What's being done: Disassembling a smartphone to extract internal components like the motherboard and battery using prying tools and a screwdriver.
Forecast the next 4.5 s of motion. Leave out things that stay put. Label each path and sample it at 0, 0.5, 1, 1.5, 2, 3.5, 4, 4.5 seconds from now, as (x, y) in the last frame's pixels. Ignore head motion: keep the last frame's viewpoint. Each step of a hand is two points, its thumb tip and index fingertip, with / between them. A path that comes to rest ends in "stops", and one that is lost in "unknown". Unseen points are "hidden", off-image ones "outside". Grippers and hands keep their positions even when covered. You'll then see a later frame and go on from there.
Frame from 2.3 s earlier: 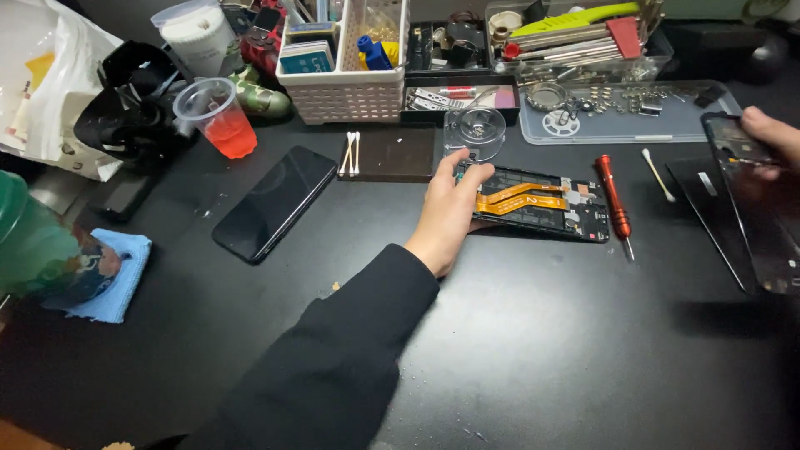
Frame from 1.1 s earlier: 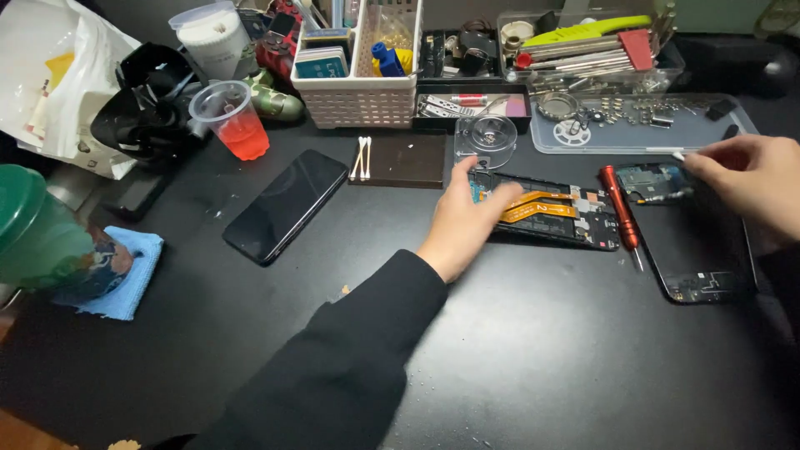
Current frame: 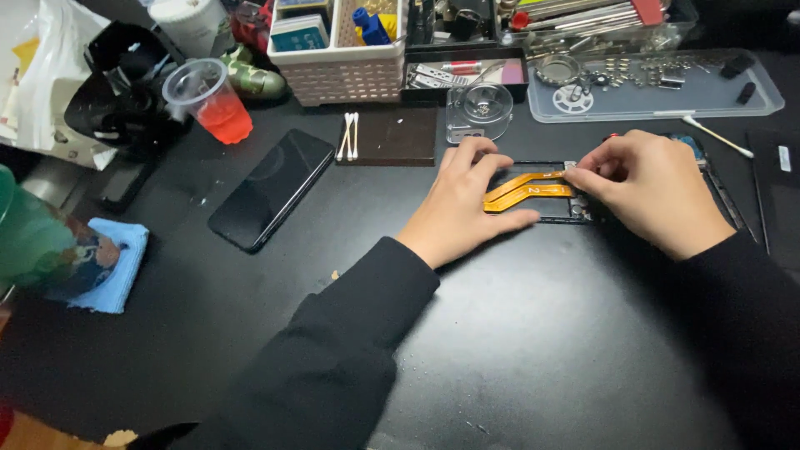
red precision screwdriver: (612, 138) (627, 146) (692, 124) (578, 167) (567, 165) (547, 148) (515, 131) (510, 123)
left hand: (534, 220)/(513, 165) (496, 225)/(489, 162) (501, 220)/(492, 169) (499, 218)/(490, 188) (499, 221)/(487, 177) (498, 221)/(485, 172) stops
right hand: (568, 174)/(584, 182) (607, 155)/(629, 150) (710, 88)/(699, 107) (586, 158)/(616, 155) (566, 159)/(599, 156) (539, 145)/(572, 123) (498, 135)/(530, 85) (490, 141)/(515, 76)

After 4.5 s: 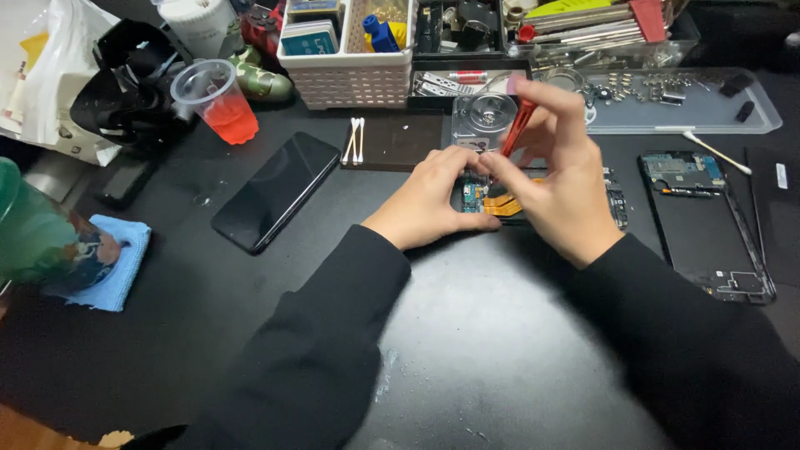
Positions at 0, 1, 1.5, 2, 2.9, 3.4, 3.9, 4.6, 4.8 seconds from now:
opened phone chassis with orange ribbon cables: (520, 200) (526, 200) (526, 198) (527, 199) (529, 199) (529, 197) (541, 198) stops
red precision screwdriver: (512, 134) (532, 137) (531, 133) (537, 132) (537, 135) (538, 134) (573, 129) (590, 130) (594, 131)
left hand: (497, 226)/(485, 178) (498, 226)/(484, 180) (498, 227)/(486, 179) (497, 226)/(485, 179) (497, 227)/(484, 179) (497, 227)/(485, 179) (496, 195)/(487, 192) (493, 189)/(483, 193) (487, 192)/(483, 191)
right hand: (492, 150)/(518, 87) (504, 147)/(553, 85) (525, 145)/(551, 82) (508, 151)/(556, 83) (510, 145)/(558, 83) (506, 150)/(556, 82) (558, 137)/(613, 86) (577, 135)/(633, 86) (579, 136)/(636, 89)

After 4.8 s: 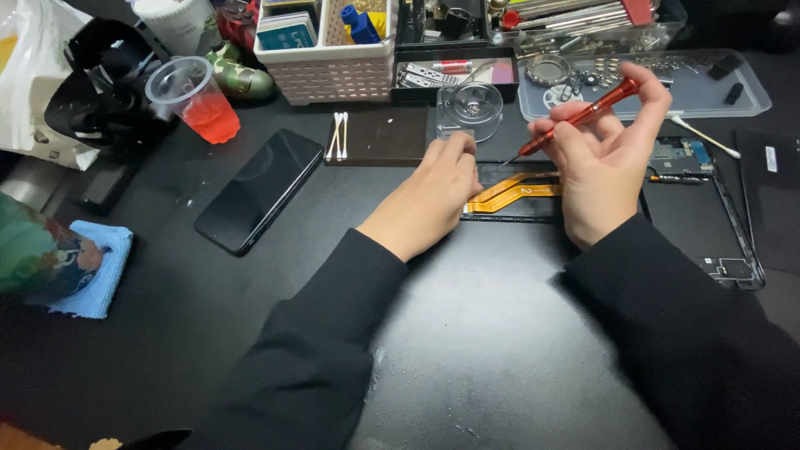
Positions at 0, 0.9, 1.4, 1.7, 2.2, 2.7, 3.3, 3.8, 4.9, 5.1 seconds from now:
opened phone chassis with orange ribbon cables: (530, 193) (530, 193) (530, 193) (530, 193) (517, 193) (518, 192) (513, 196) (506, 196) (498, 197) (506, 197)
red precision screwdriver: (576, 120) (581, 123) (581, 123) (560, 122) (526, 125) (525, 126) (505, 123) stops
left hand: (473, 185)/(468, 185) (437, 136)/(431, 147) (410, 134)/(408, 150) (437, 146)/(428, 144) (484, 234)/(463, 154) (484, 231)/(464, 155) stops
right hand: (561, 126)/(618, 75) (569, 128)/(626, 76) (569, 129)/(624, 76) (552, 120)/(597, 87) (516, 119)/(563, 93) (517, 121)/(562, 96) (490, 129)/(533, 81) (483, 133)/(527, 80) (481, 137)/(519, 85) (485, 132)/(529, 76)

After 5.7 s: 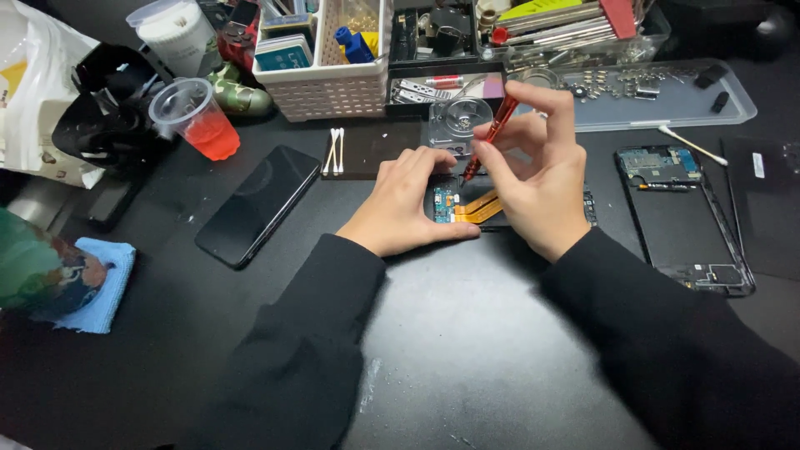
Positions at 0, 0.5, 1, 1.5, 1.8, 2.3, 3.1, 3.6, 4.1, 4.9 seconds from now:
red precision screwdriver: (489, 138) (490, 139) (488, 138) (485, 142) (468, 141) (456, 138) (469, 132) (466, 132) (469, 131) (475, 133)
left hand: (474, 236)/(455, 170) (475, 236)/(457, 169) (475, 236)/(456, 169) (476, 236)/(456, 169) (475, 235)/(456, 170) (474, 234)/(456, 140) (473, 236)/(454, 168) stops
right hand: (480, 143)/(509, 94) (482, 141)/(515, 97) (480, 141)/(507, 94) (471, 146)/(506, 95) (466, 151)/(479, 96) (452, 157)/(457, 97) (455, 144)/(477, 88) (463, 139)/(472, 89) (465, 132)/(477, 87) (457, 143)/(487, 88)

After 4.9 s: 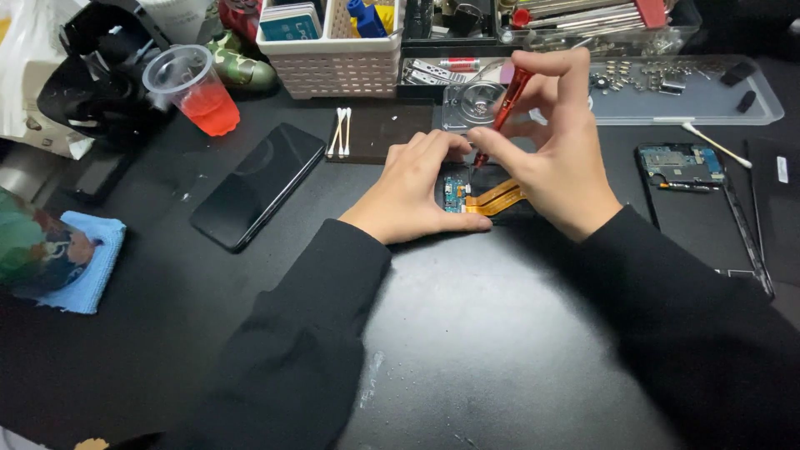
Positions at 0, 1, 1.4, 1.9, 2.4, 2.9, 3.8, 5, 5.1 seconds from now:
red precision screwdriver: (499, 119) (497, 119) (500, 124) (499, 122) (503, 125) (509, 123) (510, 129) stops
left hand: (486, 230)/(470, 158) (486, 229)/(466, 180) (488, 229)/(468, 181) (488, 229)/(466, 182) (486, 213)/(468, 186) (486, 218)/(467, 185) (486, 218)/(466, 185) (476, 190)/(466, 187) (476, 190)/(465, 187)
right hand: (478, 129)/(517, 69) (483, 124)/(511, 69) (511, 122)/(519, 77) (486, 122)/(513, 70) (487, 128)/(526, 77) (505, 122)/(531, 74) (494, 135)/(533, 82) (495, 128)/(537, 82) (494, 127)/(533, 80)

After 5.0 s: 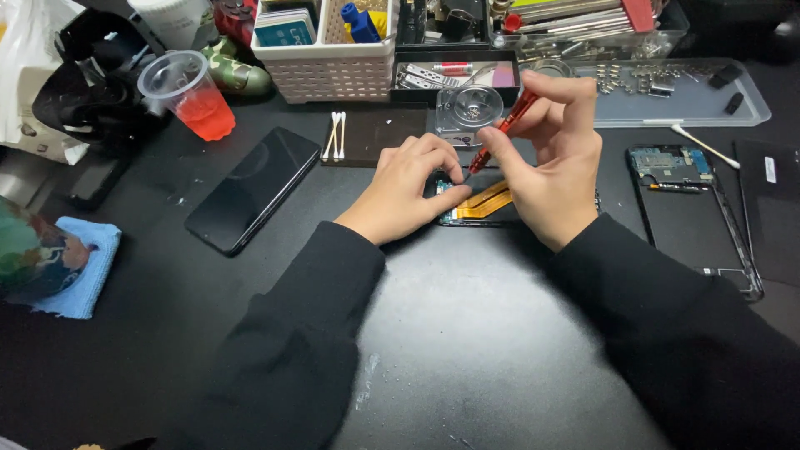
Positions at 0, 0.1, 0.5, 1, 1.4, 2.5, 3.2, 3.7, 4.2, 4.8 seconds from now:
red precision screwdriver: (500, 132) (498, 133) (499, 131) (503, 130) (513, 121) (535, 116) (542, 113) (543, 113) (546, 114) (569, 115)
left hand: (469, 191)/(458, 188) (469, 191)/(458, 188) (471, 192)/(456, 189) (470, 184)/(458, 196) (469, 180)/(455, 192) (454, 156)/(445, 169) (456, 177)/(448, 182) (434, 161)/(436, 165) (389, 138)/(386, 144) (455, 229)/(448, 181)
right hand: (486, 129)/(526, 83) (485, 128)/(522, 82) (493, 135)/(520, 88) (500, 132)/(525, 82) (513, 120)/(540, 71) (539, 108)/(576, 67) (547, 107)/(586, 67) (544, 107)/(583, 68) (549, 108)/(590, 67) (573, 107)/(620, 67)

